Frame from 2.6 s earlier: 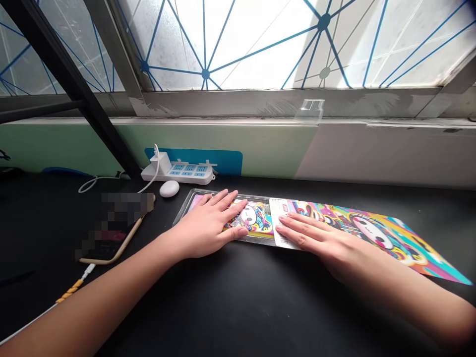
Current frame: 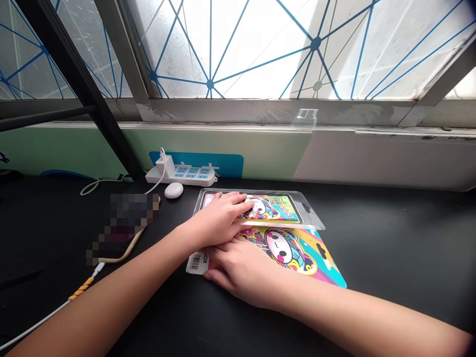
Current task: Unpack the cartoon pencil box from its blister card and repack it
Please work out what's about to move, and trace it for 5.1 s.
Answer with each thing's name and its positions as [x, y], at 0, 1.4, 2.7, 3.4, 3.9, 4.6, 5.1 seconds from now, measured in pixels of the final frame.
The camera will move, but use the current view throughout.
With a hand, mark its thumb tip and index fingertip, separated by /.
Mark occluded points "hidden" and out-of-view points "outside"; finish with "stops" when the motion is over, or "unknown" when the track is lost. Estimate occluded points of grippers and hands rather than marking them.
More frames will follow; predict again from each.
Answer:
green cartoon pencil box: [251, 207] [254, 206] [267, 268] [269, 261] [276, 263] [270, 256] [271, 255]
left hand: [247, 223]/[258, 205] [229, 209]/[226, 189] [206, 282]/[204, 222] [210, 272]/[208, 237] [216, 274]/[218, 257] [219, 264]/[217, 231] [217, 262]/[216, 227]
right hand: [207, 273]/[199, 258] [278, 218]/[279, 199] [329, 258]/[317, 249] [347, 255]/[312, 244] [336, 281]/[317, 258] [323, 249]/[340, 274] [358, 262]/[350, 264]

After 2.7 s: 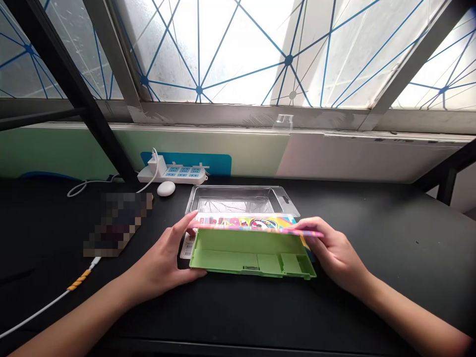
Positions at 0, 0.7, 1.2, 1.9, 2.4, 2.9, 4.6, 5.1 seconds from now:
green cartoon pencil box: [251, 250] [252, 243] [258, 240] [253, 238] [254, 237] [247, 237] [248, 236] [254, 234]
left hand: [199, 265]/[195, 213] [201, 255]/[200, 227] [206, 253]/[209, 243] [210, 249]/[208, 222] [208, 247]/[207, 218] [207, 266]/[204, 211] [205, 255]/[210, 221] [198, 240]/[207, 220]
right hand: [299, 236]/[291, 231] [311, 231]/[288, 228] [303, 253]/[292, 238] [296, 231]/[309, 251] [319, 237]/[312, 238] [263, 241]/[257, 229] unknown

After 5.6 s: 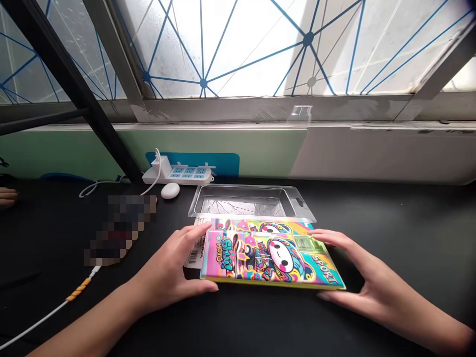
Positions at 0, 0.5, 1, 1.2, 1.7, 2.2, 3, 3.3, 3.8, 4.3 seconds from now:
colorful cartoon backing card: [256, 244] [256, 244] [256, 244] [256, 244] [258, 245] [271, 276] [276, 292] [280, 296] [327, 226] [336, 235]
clear plastic blister tray: [251, 202] [251, 202] [251, 202] [251, 202] [251, 202] [251, 202] [245, 201] [247, 201] [242, 199] [242, 208]
green cartoon pencil box: [268, 260] [250, 194] [247, 201] [243, 200] [243, 200] [243, 200] [238, 201] [240, 201] [237, 200] [239, 208]
left hand: [211, 284]/[208, 225] [226, 205]/[211, 173] [221, 207]/[213, 188] [224, 218]/[220, 194] [207, 208]/[220, 195] [208, 212]/[222, 201] [233, 226]/[249, 223] [235, 225]/[241, 227] [243, 216]/[248, 219] [252, 234]/[253, 239]
right hand: [323, 286]/[315, 237] [288, 215]/[287, 189] [285, 216]/[278, 202] [288, 223]/[280, 210] [277, 322]/[250, 247] [267, 262]/[263, 237] [263, 255]/[274, 252] [266, 258]/[278, 255] [311, 200]/[325, 215] [299, 206]/[304, 213]

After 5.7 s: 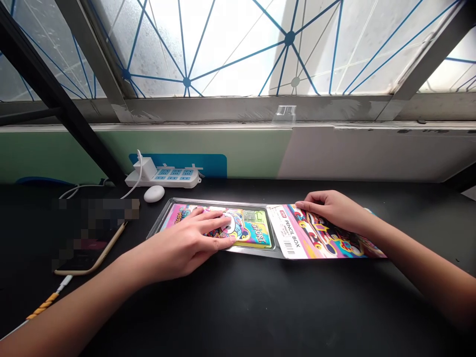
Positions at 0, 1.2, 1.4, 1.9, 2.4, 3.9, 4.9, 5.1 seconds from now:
colorful cartoon backing card: [329, 233] [327, 238] [333, 234] [329, 236] [337, 243] [345, 248] [257, 235] [262, 232]
clear plastic blister tray: [227, 228] [224, 229] [226, 227] [225, 228] [225, 228] [254, 233] stops
green cartoon pencil box: [219, 225] [218, 226] [218, 224] [217, 225] [218, 225] [244, 229] hidden hidden
left hand: [214, 246]/[238, 245] [221, 244]/[245, 242] [220, 243]/[244, 242] [222, 243]/[243, 241] [224, 245]/[245, 242] [186, 189]/[196, 188] [167, 184]/[191, 184] [166, 183]/[192, 181]
right hand: [293, 203]/[306, 216] [291, 209]/[308, 219] [296, 209]/[315, 217] [292, 206]/[311, 218] [285, 221]/[294, 219] [294, 223]/[295, 218] [209, 208]/[213, 184] [264, 202]/[265, 187]

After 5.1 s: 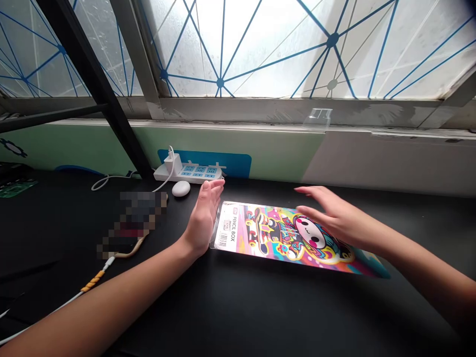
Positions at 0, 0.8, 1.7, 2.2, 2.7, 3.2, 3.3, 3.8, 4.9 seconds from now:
colorful cartoon backing card: [290, 235] [285, 237] [290, 226] [292, 234] [286, 251] [288, 230] [289, 230] [291, 229] [284, 228]
clear plastic blister tray: [286, 237] [285, 238] [290, 220] [292, 220] [284, 232] [288, 225] [289, 226] [291, 231] hidden
green cartoon pencil box: hidden hidden hidden [284, 219] [279, 229] [281, 223] [282, 224] [289, 231] hidden
left hand: [205, 180]/[225, 180] [228, 202]/[222, 190] [221, 187]/[223, 192] [237, 199]/[238, 203] [247, 244]/[245, 205] [244, 236]/[261, 205] [245, 235]/[263, 205] [252, 236]/[257, 190] [254, 246]/[253, 236]
right hand: [296, 205]/[293, 191] [319, 218]/[315, 212] [333, 231]/[354, 220] [336, 239]/[349, 239] [328, 259]/[306, 228] [319, 242]/[319, 198] [320, 239]/[320, 199] [328, 250]/[327, 209] [317, 255]/[304, 238]

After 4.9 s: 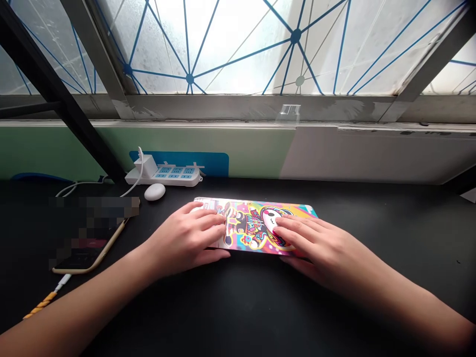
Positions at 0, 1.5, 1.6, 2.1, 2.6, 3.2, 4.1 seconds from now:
colorful cartoon backing card: [254, 226] [252, 225] [253, 224] [252, 225] [273, 225] [273, 224] [319, 226]
clear plastic blister tray: hidden hidden hidden hidden [256, 226] [253, 222] [229, 218]
left hand: [224, 247]/[225, 236] [190, 212]/[187, 214] [190, 211]/[187, 214] [191, 212]/[188, 216] [202, 203]/[190, 217] [203, 203]/[190, 218] [177, 200]/[166, 211]
right hand: [286, 250]/[274, 235] [223, 282]/[217, 216] [230, 284]/[220, 217] [256, 283]/[233, 222] [271, 268]/[252, 223] [217, 253]/[195, 221] [273, 235]/[246, 222]

